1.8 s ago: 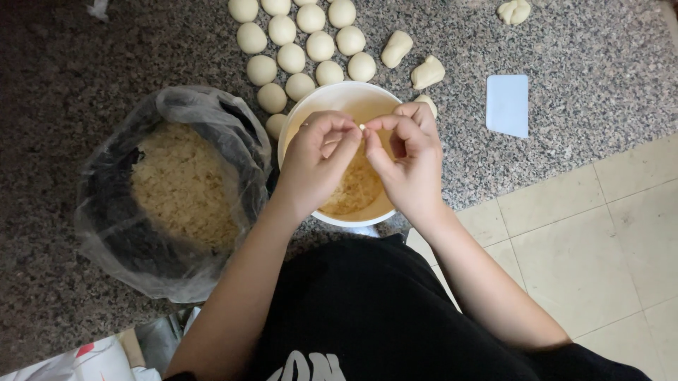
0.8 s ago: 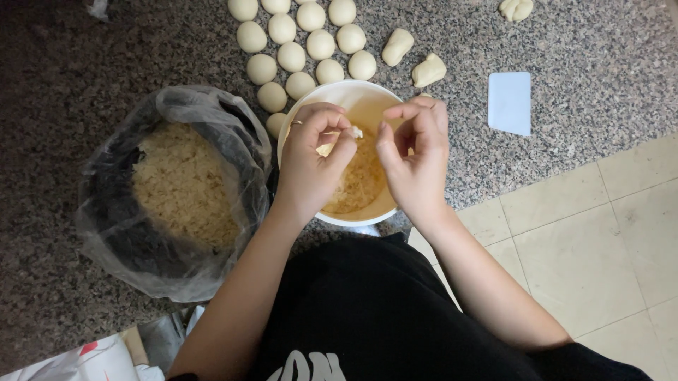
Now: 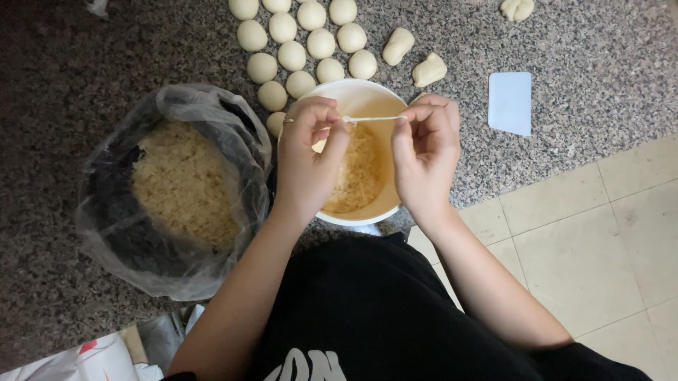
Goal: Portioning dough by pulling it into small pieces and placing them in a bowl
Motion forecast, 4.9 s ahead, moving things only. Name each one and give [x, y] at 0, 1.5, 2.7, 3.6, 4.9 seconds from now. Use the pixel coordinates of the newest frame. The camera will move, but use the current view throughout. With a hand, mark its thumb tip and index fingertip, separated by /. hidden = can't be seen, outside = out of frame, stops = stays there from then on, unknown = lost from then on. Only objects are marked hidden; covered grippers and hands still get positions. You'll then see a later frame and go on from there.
left hand: [340, 126]/[338, 123] [178, 173]/[195, 181] [370, 108]/[364, 85] [359, 120]/[345, 81] [362, 124]/[349, 82]
right hand: [403, 117]/[403, 119] [376, 117]/[367, 110] [382, 117]/[382, 111] [375, 117]/[378, 115] [382, 117]/[382, 113]

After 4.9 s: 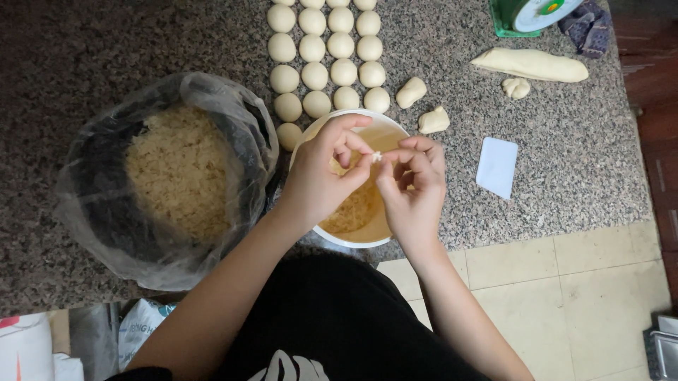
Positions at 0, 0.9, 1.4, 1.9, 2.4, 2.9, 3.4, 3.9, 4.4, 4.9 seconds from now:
pale fibrous dough clump: hidden hidden hidden hidden hidden hidden hidden hidden [148, 180] [243, 153]
left hand: [369, 161]/[369, 122] [358, 148]/[352, 115] [366, 153]/[362, 121] [368, 156]/[357, 115] [366, 147]/[374, 131] [365, 148]/[368, 129] [136, 153]/[149, 179] [148, 148]/[158, 146] [149, 177]/[141, 187] [233, 164]/[231, 147]
right hand: [386, 160]/[387, 156] [404, 157]/[406, 155] [399, 158]/[397, 156] [393, 158]/[393, 158] [403, 152]/[388, 159] [403, 159]/[401, 137] [407, 160]/[401, 151] [410, 159]/[405, 150] [408, 157]/[403, 148] [402, 159]/[396, 152]

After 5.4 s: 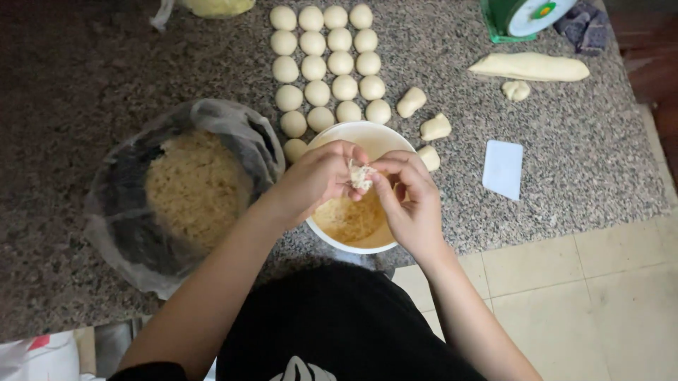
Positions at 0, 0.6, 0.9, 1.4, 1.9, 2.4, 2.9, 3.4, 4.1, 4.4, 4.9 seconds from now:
pale fibrous dough clump: [360, 177] [361, 160] [378, 169] [380, 152] [389, 156] [386, 154] [390, 156] [385, 157] [382, 156] [368, 150] [345, 165]
left hand: [351, 166]/[365, 159] [355, 144]/[354, 139] [384, 162]/[386, 166] [370, 154]/[372, 154] [384, 162]/[391, 163] [380, 157]/[381, 153] [375, 161]/[376, 156] [379, 160]/[378, 156] [378, 161]/[377, 158] [366, 153]/[370, 154] [376, 149]/[371, 149]
right hand: [373, 174]/[371, 163] [387, 162]/[394, 159] [389, 161]/[390, 157] [405, 156]/[402, 154] [400, 157]/[397, 157] [418, 157]/[415, 154] [413, 155]/[408, 160] [389, 158]/[388, 162] [388, 157]/[387, 163] [402, 156]/[400, 164] [387, 159]/[386, 156]

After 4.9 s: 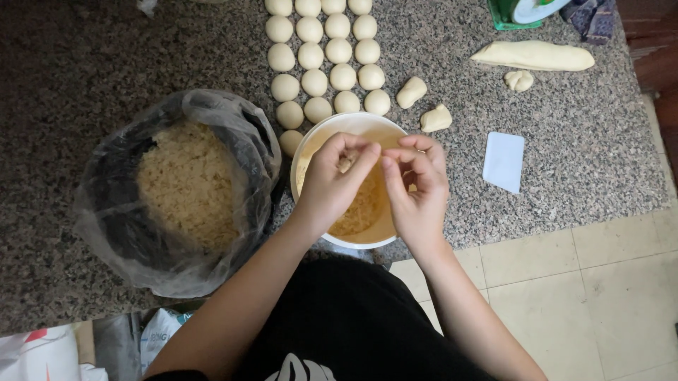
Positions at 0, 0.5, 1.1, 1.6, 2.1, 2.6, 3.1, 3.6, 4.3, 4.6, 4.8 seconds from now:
pale fibrous dough clump: [345, 164] [358, 165] [381, 152] [379, 157] [379, 153] [381, 155] [380, 157] [379, 156] [379, 155] [348, 161] [349, 162]
left hand: [378, 148]/[373, 147] [343, 136]/[360, 115] [379, 155]/[377, 154] [364, 153]/[377, 147] [369, 151]/[373, 150] [381, 158]/[383, 152] [379, 155]/[381, 152] [377, 158]/[376, 153] [375, 159]/[377, 154] [371, 155]/[372, 151] [365, 146]/[378, 155]
right hand: [389, 158]/[389, 154] [363, 165]/[369, 155] [389, 156]/[387, 152] [393, 154]/[391, 149] [403, 152]/[398, 147] [391, 155]/[392, 154] [390, 159]/[395, 151] [390, 159]/[390, 158] [388, 159]/[391, 156] [395, 160]/[395, 161] [394, 160]/[402, 161]

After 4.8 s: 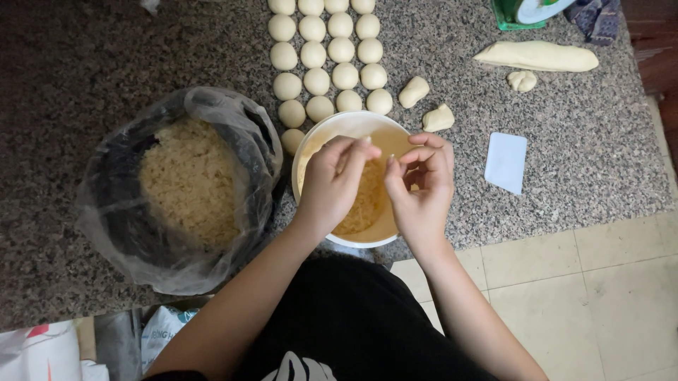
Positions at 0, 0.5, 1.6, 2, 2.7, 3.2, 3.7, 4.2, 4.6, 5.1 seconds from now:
pale fibrous dough clump: [350, 161] [355, 165] [359, 159] [375, 151] [377, 148] [375, 146] [374, 150] [371, 147] stops
left hand: [366, 145]/[380, 154] [355, 130]/[358, 137] [354, 137]/[363, 121] [370, 151]/[378, 129] [375, 149]/[382, 138] [372, 147]/[375, 141] [369, 148]/[372, 136] [370, 150]/[368, 125] [362, 148]/[361, 125] [353, 145]/[358, 124]
right hand: [396, 159]/[404, 160] [386, 162]/[384, 151] [377, 160]/[380, 155] [387, 154]/[387, 151] [385, 156]/[390, 150] [404, 151]/[406, 148] [411, 152]/[410, 153] [389, 153]/[399, 139] [412, 154]/[410, 159] [440, 152]/[430, 153]

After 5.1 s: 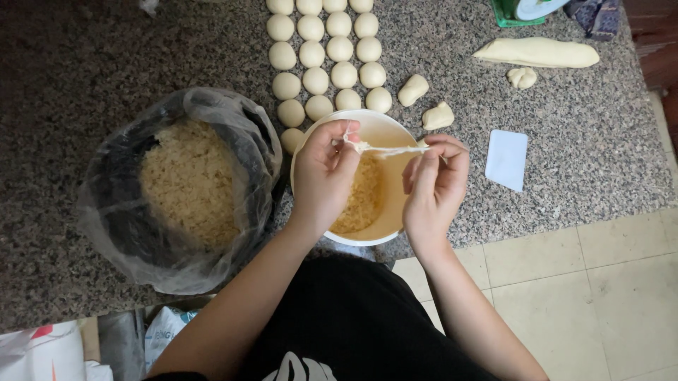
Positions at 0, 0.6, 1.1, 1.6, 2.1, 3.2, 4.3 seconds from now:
left hand: [351, 145]/[356, 124] [365, 150]/[365, 127] [359, 146]/[357, 126] [353, 142]/[350, 124] [351, 140]/[347, 124] [364, 145]/[357, 128] [367, 146]/[360, 130]
right hand: [438, 152]/[429, 153] [385, 157]/[385, 152] [431, 156]/[424, 159] [440, 159]/[434, 164] [416, 158]/[418, 155] [398, 152]/[395, 150] [386, 155]/[390, 148]

